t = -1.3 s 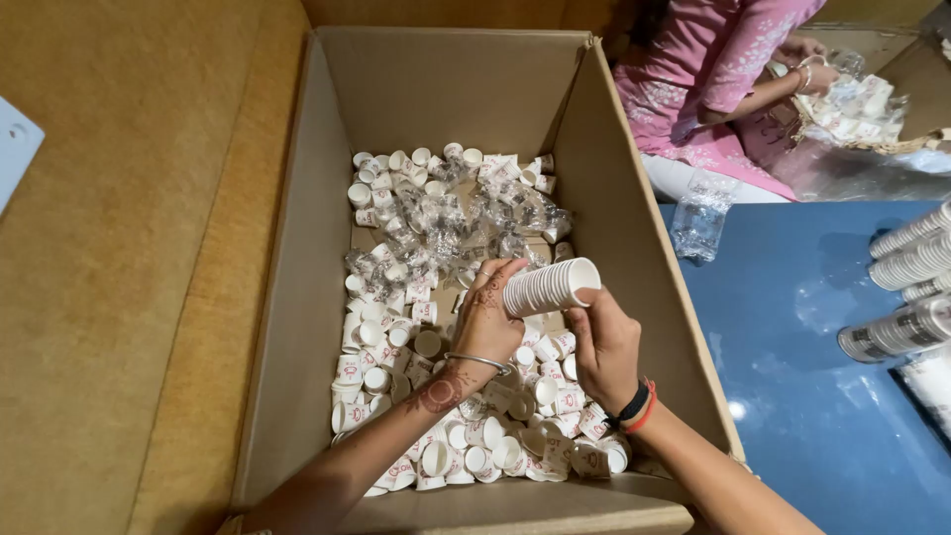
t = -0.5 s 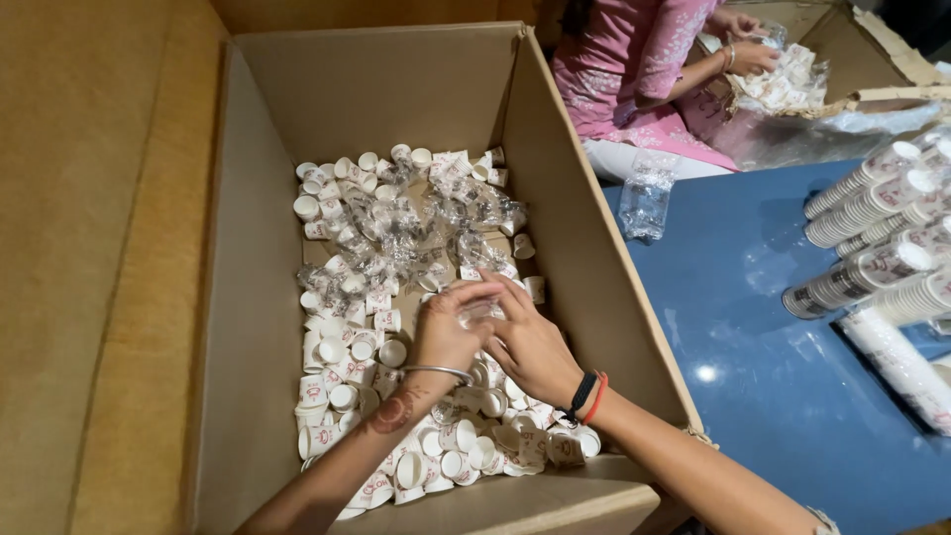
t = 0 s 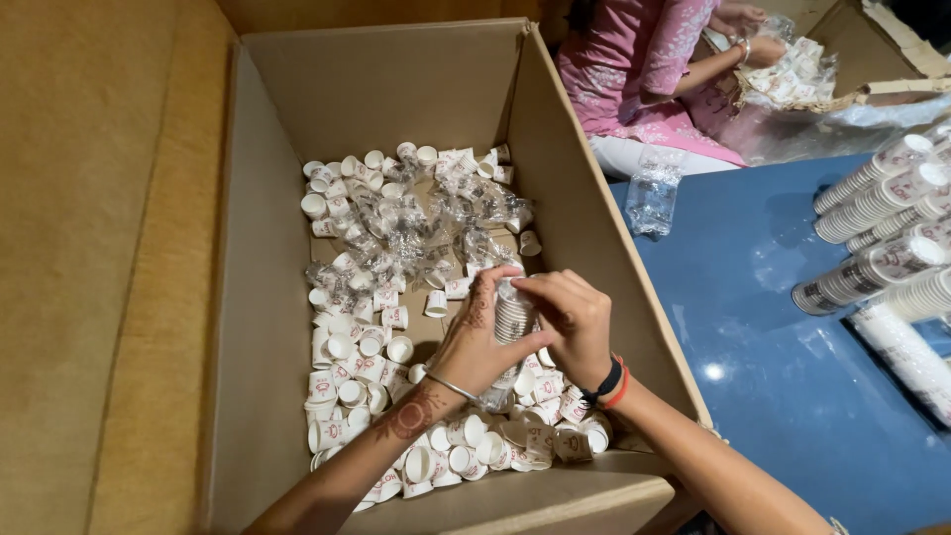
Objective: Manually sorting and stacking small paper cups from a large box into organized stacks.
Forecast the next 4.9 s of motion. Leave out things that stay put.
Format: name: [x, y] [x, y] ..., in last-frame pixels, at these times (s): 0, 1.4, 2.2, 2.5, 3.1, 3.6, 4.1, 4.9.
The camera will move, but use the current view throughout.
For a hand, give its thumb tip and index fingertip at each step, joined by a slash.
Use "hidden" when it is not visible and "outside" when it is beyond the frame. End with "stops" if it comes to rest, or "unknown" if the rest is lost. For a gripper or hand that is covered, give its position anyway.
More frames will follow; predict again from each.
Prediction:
stack of paper cups in a clear sleeve: [511, 327] [438, 416] stops
large bunch of clear plastic sleeves: [464, 215] [464, 215] [464, 215] [448, 218] [422, 170] [438, 211] [490, 259] [432, 237]
small bunch of clear plastic sleeves: [371, 250] [371, 250] [371, 250] [385, 224] [409, 246] [362, 245] [325, 251] [309, 294]
left hand: [550, 335]/[512, 269] [506, 386]/[492, 368] [388, 307]/[387, 253] [415, 308]/[404, 240] [439, 284]/[425, 268] [426, 284]/[416, 255] [365, 270]/[347, 217] [344, 275]/[320, 248]
right hand: [535, 300]/[519, 278] [651, 232]/[656, 220] [498, 223]/[507, 191] [485, 291]/[459, 234] [474, 195]/[471, 173] [454, 241]/[440, 231] [492, 281]/[482, 274] [449, 251]/[415, 227]

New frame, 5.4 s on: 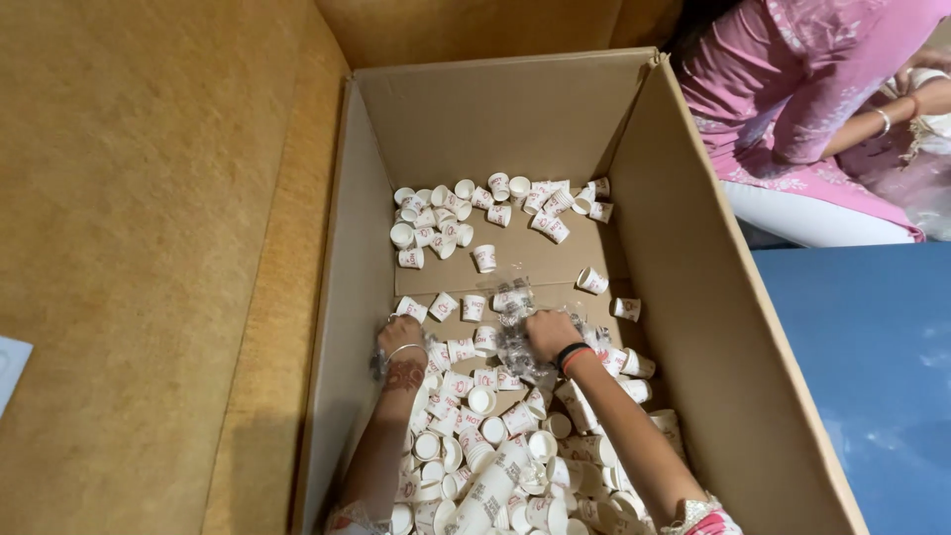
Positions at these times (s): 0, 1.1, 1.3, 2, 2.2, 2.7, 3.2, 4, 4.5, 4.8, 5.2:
large bunch of clear plastic sleeves: [532, 336] outside outside outside stops
small bunch of clear plastic sleeves: [394, 354] [549, 388] [547, 376] [814, 340] outside hidden hidden hidden hidden hidden hidden
pile of loose paper cups: [513, 438] [513, 438] [513, 438] [513, 438] [513, 438] [513, 438] [513, 438] [558, 471] outside outside outside
left hand: [417, 327]/[409, 326] [564, 367]/[555, 318] [525, 392]/[531, 358] [764, 346]/[760, 333] outside [485, 302]/[482, 266] [442, 272]/[425, 238] [569, 387]/[553, 363] [555, 462]/[574, 501] [503, 454]/[495, 434] [485, 482]/[472, 457]
right hand: [534, 341]/[539, 338] outside outside outside outside [726, 316]/[726, 277] [726, 240]/[752, 184] [714, 227]/[717, 181] [572, 435]/[575, 412] [595, 487]/[601, 491] [622, 464]/[615, 448]

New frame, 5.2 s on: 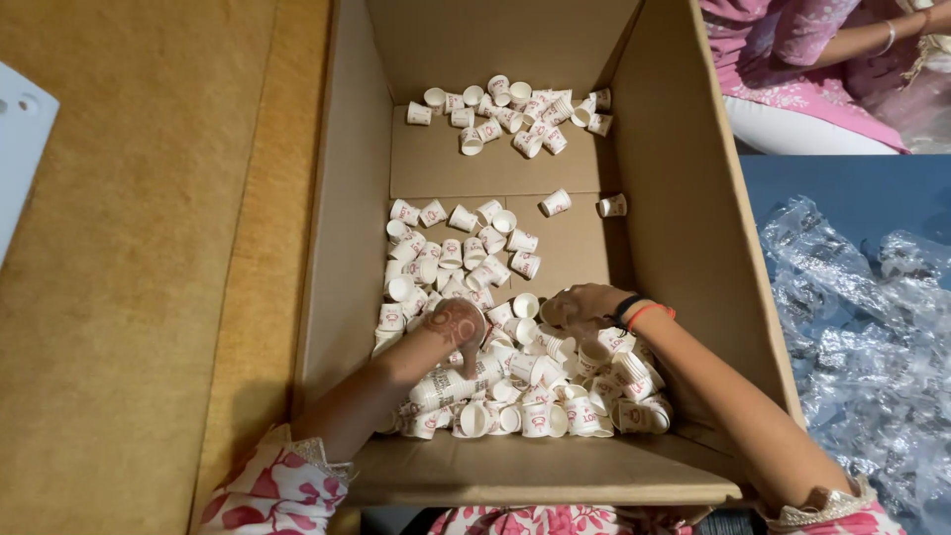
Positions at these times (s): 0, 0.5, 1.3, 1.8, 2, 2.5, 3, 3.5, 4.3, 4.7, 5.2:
stack of paper cups in a clear sleeve: [450, 385] [446, 390] [646, 268] outside outside outside hidden hidden hidden hidden hidden
pile of loose paper cups: [513, 379] [520, 365] [513, 346] [513, 346] [513, 346] [513, 346] [513, 346] [497, 342] [503, 350] [508, 366] [508, 373]
left hand: [445, 327]/[438, 316] [479, 343]/[466, 328] [504, 200]/[508, 229] [540, 198]/[554, 213] [531, 207]/[539, 211] [523, 238]/[523, 241] [424, 243]/[407, 210] [471, 246]/[456, 221] [478, 273]/[472, 252] [438, 311]/[440, 281] [486, 321]/[492, 284]
right hand: [570, 330]/[567, 321] [553, 323]/[545, 296] [558, 294]/[555, 221] outside outside outside [590, 181]/[599, 163] [534, 230]/[548, 197] [522, 334]/[505, 317] [542, 361]/[522, 335] [560, 376]/[538, 345]

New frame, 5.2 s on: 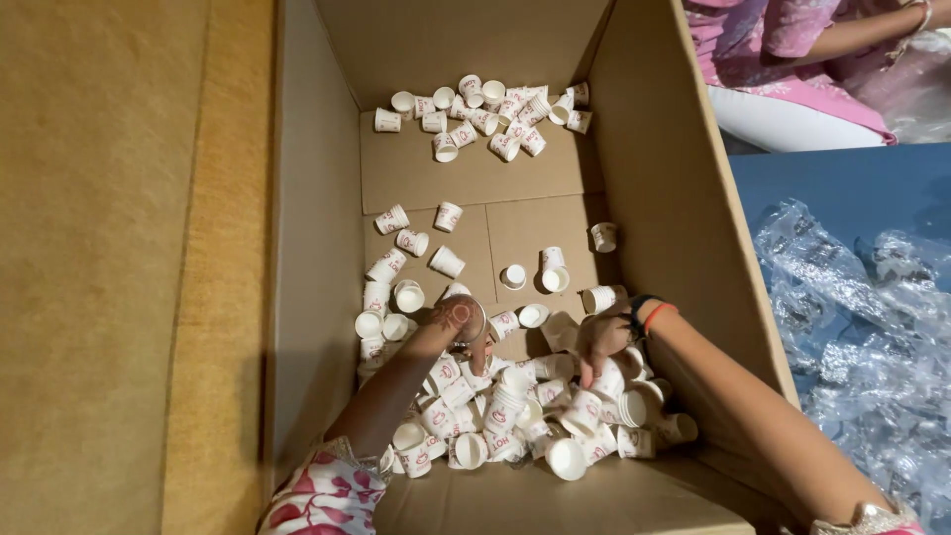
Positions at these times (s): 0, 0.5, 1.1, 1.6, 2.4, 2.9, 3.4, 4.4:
stack of white paper cups: hidden hidden [499, 339] [509, 311] [493, 299] [494, 311] [490, 309] [512, 311]
left hand: [487, 348]/[490, 305] [510, 381]/[520, 329] [518, 333]/[510, 302] [528, 304]/[503, 286] [507, 309]/[483, 289] [506, 325]/[491, 290] [496, 317]/[496, 286] [456, 336]/[472, 302]
right hand: [565, 400]/[541, 365] [564, 388]/[547, 362] [512, 325]/[515, 334] [540, 370]/[544, 360] [579, 311]/[587, 298] [569, 304]/[569, 301] [568, 332]/[566, 313] [530, 326]/[510, 303]

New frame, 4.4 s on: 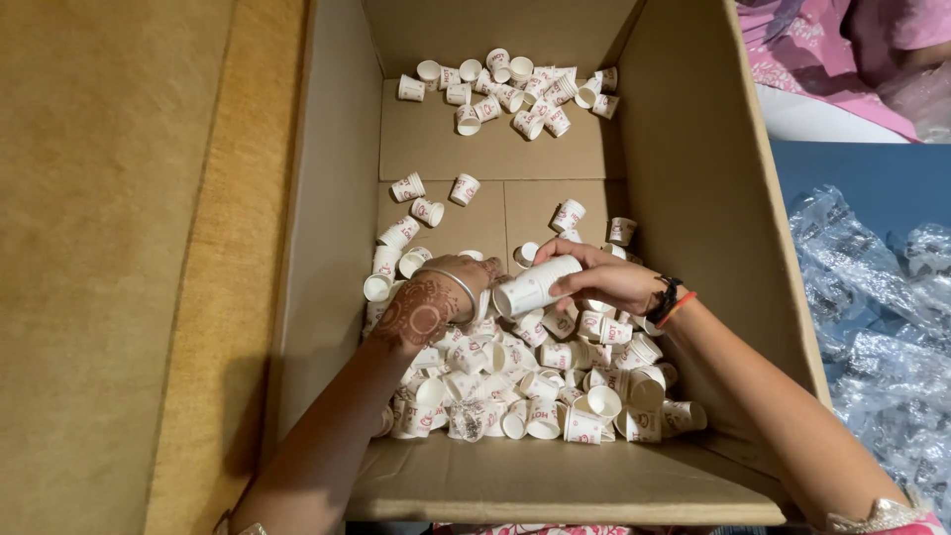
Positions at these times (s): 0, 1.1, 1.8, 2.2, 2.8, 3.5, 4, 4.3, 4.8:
stack of white paper cups: [536, 285] [520, 247] [524, 251] [528, 251] [535, 262] [561, 264] [548, 281] stops
left hand: [476, 308]/[494, 276] [532, 265]/[510, 210] [534, 273]/[515, 212] [542, 274]/[522, 212] [553, 277]/[536, 216] [578, 299]/[572, 219] [594, 261]/[586, 193] [591, 266]/[589, 212] [595, 270]/[592, 209]
right hand: [555, 300]/[534, 278] [535, 339]/[547, 335] [526, 369]/[544, 362] [512, 397]/[528, 398] [517, 336]/[517, 328] [601, 252]/[583, 247] [609, 250]/[599, 191] [780, 175]/[790, 138] [875, 210]/[876, 205]

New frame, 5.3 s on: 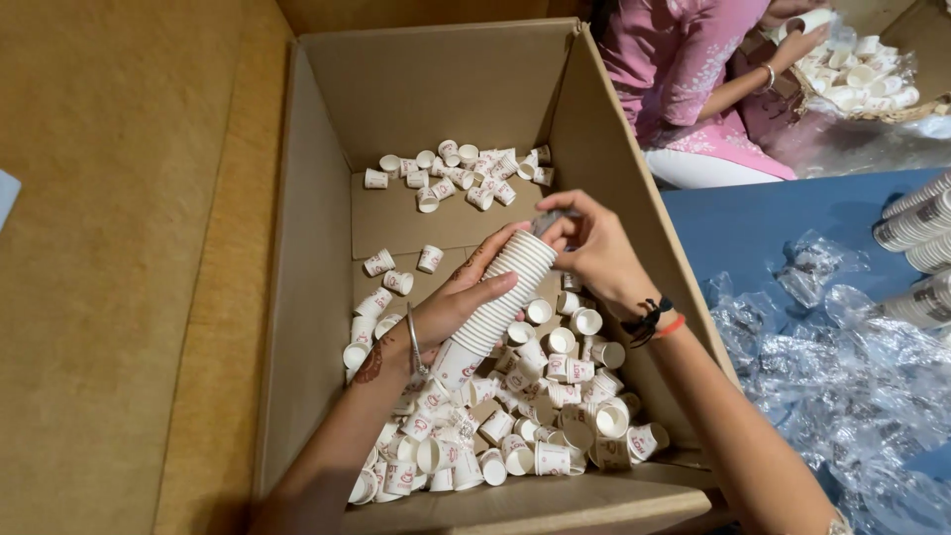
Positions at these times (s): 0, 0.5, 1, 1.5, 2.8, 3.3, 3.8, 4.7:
stack of white paper cups: [495, 302] [489, 304] [480, 300] [502, 328] [512, 300] [526, 282] [540, 254] [494, 273]
single clear plastic sleeve: [550, 227] [561, 292] [546, 264] [559, 300] hidden [453, 349] [481, 334] [477, 328]
left hand: [516, 279]/[522, 224] [504, 272]/[519, 266] [494, 266]/[506, 264] [529, 305]/[537, 300] [457, 269]/[454, 261] [438, 307]/[458, 313] [469, 300]/[483, 299] [493, 312]/[486, 266]
right hand: [548, 252]/[548, 205] [552, 265]/[552, 227] [574, 245]/[567, 241] [561, 256]/[550, 257] [507, 338]/[535, 227] [512, 320]/[560, 214] [525, 290]/[585, 195] [516, 266]/[516, 265]

